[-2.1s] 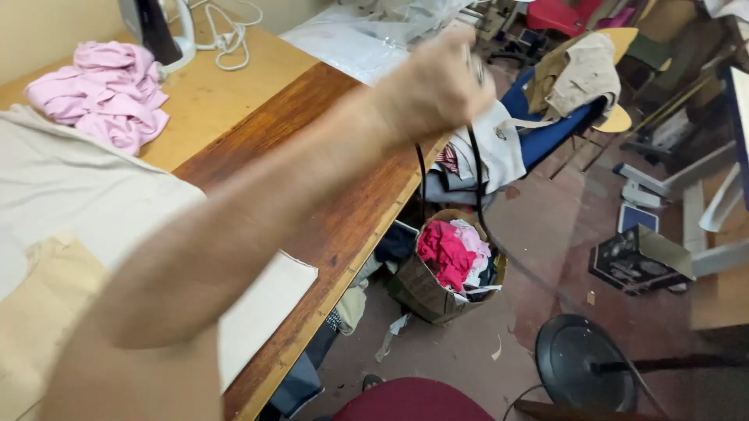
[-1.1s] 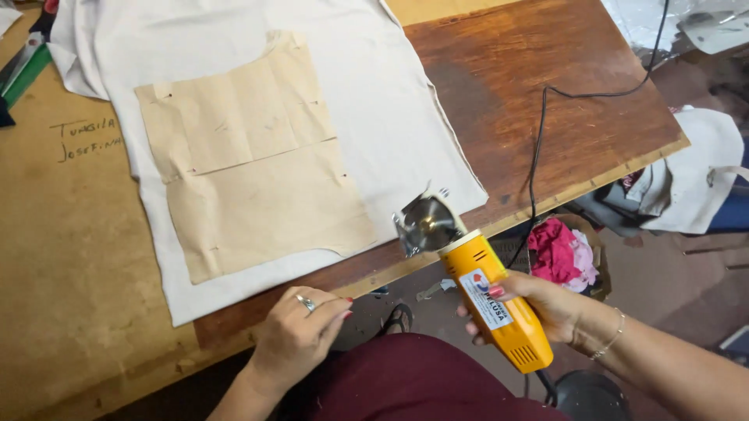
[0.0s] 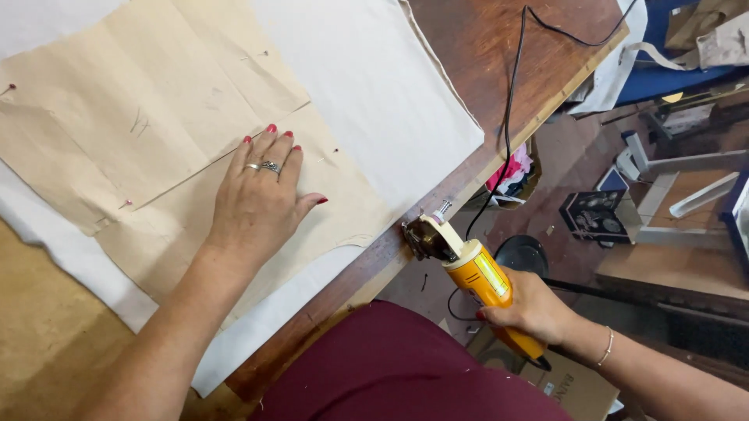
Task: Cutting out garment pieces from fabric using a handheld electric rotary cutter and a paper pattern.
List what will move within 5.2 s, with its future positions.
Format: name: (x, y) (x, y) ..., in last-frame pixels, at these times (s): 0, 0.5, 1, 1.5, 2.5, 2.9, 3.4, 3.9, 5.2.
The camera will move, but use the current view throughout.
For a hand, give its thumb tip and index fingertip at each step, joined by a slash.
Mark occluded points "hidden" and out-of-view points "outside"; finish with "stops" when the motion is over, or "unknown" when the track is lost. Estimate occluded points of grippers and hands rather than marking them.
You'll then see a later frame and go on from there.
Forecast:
yellow electric rotary cutter: (482, 278) (472, 273) (462, 259) (449, 241) (421, 201) (409, 175) (385, 146) (367, 117) (310, 33)
left hand: (322, 199)/(296, 151) (344, 230)/(317, 153) (343, 230)/(316, 155) (342, 230)/(314, 154) (308, 167)/(293, 101) (310, 168)/(289, 100) (309, 168)/(287, 98) (245, 91)/(243, 47) (253, 108)/outside
right hand: (482, 316)/(481, 296) (470, 310)/(468, 286) (460, 295)/(460, 271) (448, 277)/(454, 257) (418, 237)/(427, 215) (403, 211)/(413, 190) (377, 185)/(392, 167) (359, 156)/(377, 141) (299, 76)/(326, 69)

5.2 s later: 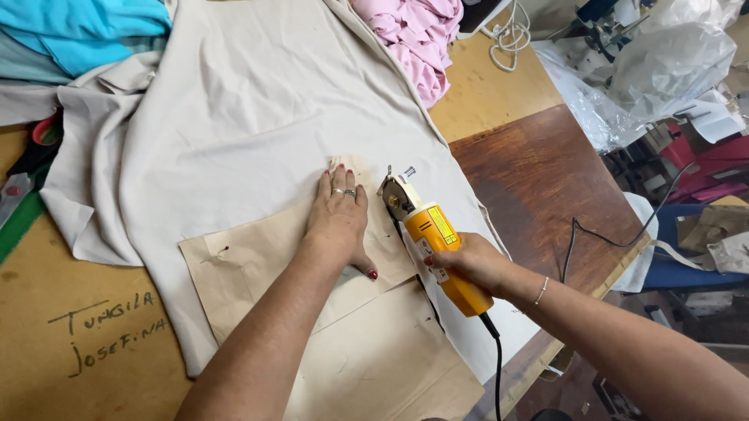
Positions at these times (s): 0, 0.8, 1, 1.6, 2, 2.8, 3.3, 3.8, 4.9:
yellow electric rotary cutter: (432, 234) (417, 194) (412, 183) (476, 198) (631, 400) (636, 317) (578, 356) (544, 324) (519, 327)
large light grey fabric: (269, 134) (269, 134) (269, 134) (269, 134) (269, 134) (446, 187) outside stops
left hand: (376, 278)/(359, 188) (378, 279)/(360, 188) (377, 279)/(360, 188) (379, 278)/(360, 189) (429, 271)/(405, 208) (543, 273)/(527, 241) outside (449, 416)/(443, 414) (437, 405)/(400, 359)
right hand: (423, 265)/(435, 256) (406, 220)/(418, 213) (401, 208)/(413, 202) (479, 211)/(465, 213) outside/(605, 398) (666, 341)/(615, 329) (607, 387)/(584, 371) (577, 347)/(547, 323) (553, 347)/(525, 327)

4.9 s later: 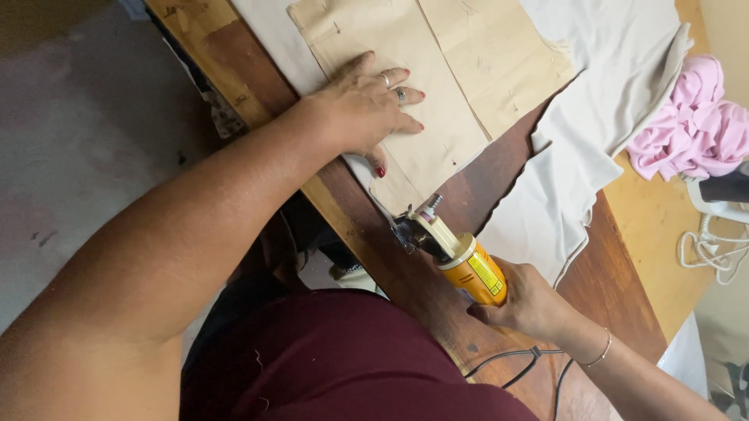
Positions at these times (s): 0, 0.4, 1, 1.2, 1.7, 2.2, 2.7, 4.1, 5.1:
yellow electric rotary cutter: (474, 271) (469, 264) (460, 253) (457, 250) (451, 243) (446, 239) (439, 231) (391, 297) (388, 280)
grey fabric offcut strip: hidden hidden hidden hidden hidden hidden hidden (308, 72) (309, 87)
left hand: (381, 181)/(417, 132) (382, 180)/(419, 130) (381, 182)/(413, 132) (380, 180)/(413, 132) (377, 165)/(414, 129) (377, 161)/(413, 130) (388, 129)/(416, 115) (355, 143)/(364, 148) (360, 158)/(357, 158)
right hand: (468, 313)/(472, 283) (463, 306)/(465, 275) (457, 295)/(454, 264) (453, 292)/(453, 259) (444, 284)/(450, 256) (436, 280)/(443, 250) (425, 275)/(437, 247) (355, 330)/(373, 313) (351, 309)/(369, 302)

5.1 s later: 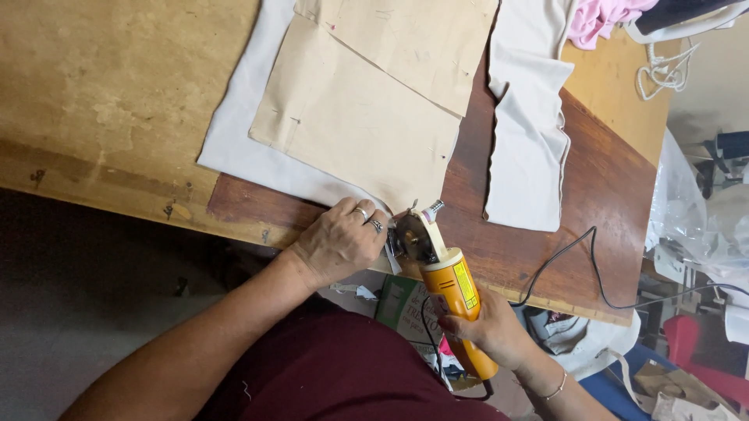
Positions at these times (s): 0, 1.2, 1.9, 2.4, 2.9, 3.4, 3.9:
yellow electric rotary cutter: (451, 287) (448, 255) (438, 231) (430, 209) (412, 190) (384, 171) (341, 137)
grey fabric offcut strip: (304, 182) (298, 181) (296, 182) (298, 181) (304, 178) (305, 175) (309, 165)
left hand: (380, 214)/(378, 216) (370, 220)/(373, 224) (363, 224)/(362, 238) (361, 224)/(359, 248) (356, 223)/(357, 247) (368, 226)/(373, 229) (378, 229)/(375, 229)
right hand: (440, 326)/(445, 309) (437, 296)/(440, 276) (435, 273)/(432, 241) (430, 251)/(428, 224) (417, 232)/(420, 208) (391, 214)/(394, 188) (353, 183)/(359, 158)

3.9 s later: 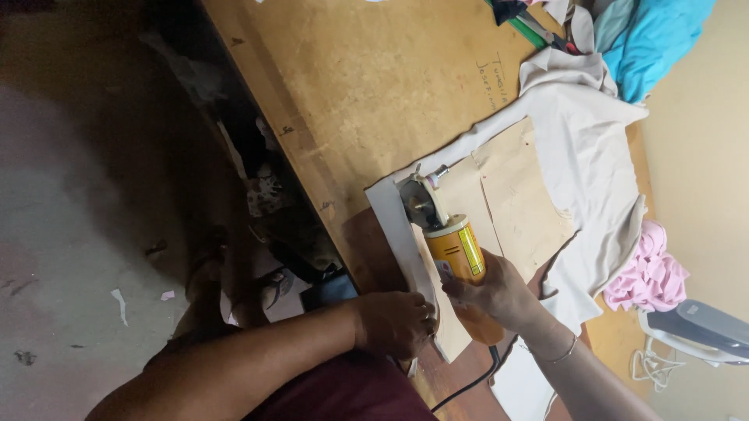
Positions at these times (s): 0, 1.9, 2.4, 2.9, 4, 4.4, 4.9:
yellow electric rotary cutter: (455, 251) outside (645, 360) (588, 340) (610, 295) (599, 293) (599, 290)
left hand: (424, 334)/(418, 331) (522, 278)/(531, 271) (532, 262)/(542, 253) (541, 250)/(543, 252) (552, 254)/(563, 236) (554, 252)/(564, 236) (563, 250)/(567, 239)
right hand: (445, 287)/(452, 272) outside (640, 382)/(626, 367) (589, 356)/(568, 342) (600, 309)/(591, 300) (595, 316)/(592, 304) (593, 312)/(593, 299)

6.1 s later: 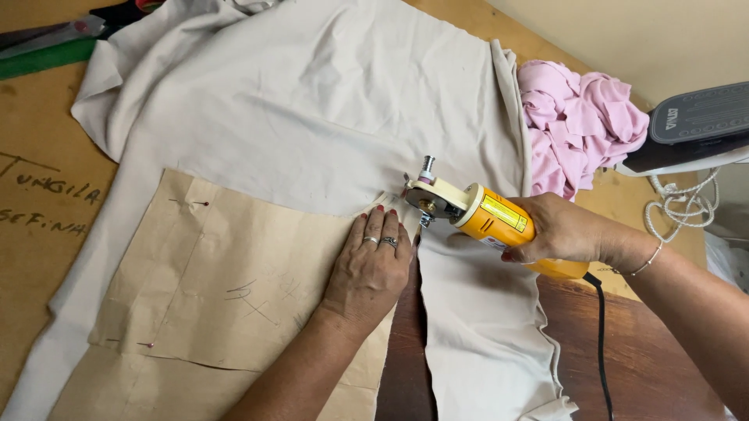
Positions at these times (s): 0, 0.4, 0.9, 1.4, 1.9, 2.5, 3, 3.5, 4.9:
yellow electric rotary cutter: (496, 220) (480, 209) (463, 189) (396, 167) (258, 143) (252, 110) hidden hidden outside
tan paper pattern: (234, 357) (234, 357) (234, 357) (234, 357) (234, 357) (234, 357) (234, 357) (233, 392) outside
left hand: (402, 240)/(400, 227) (400, 245)/(400, 228) (398, 245)/(400, 229) (389, 247)/(396, 231) (403, 241)/(399, 221) (402, 239)/(400, 228) (114, 325)/(103, 313) outside outside
right hand: (506, 265)/(497, 235) (484, 256)/(478, 221) (474, 235)/(463, 202) (419, 208)/(403, 183) (284, 188)/(276, 155) (293, 166)/(276, 143) unknown

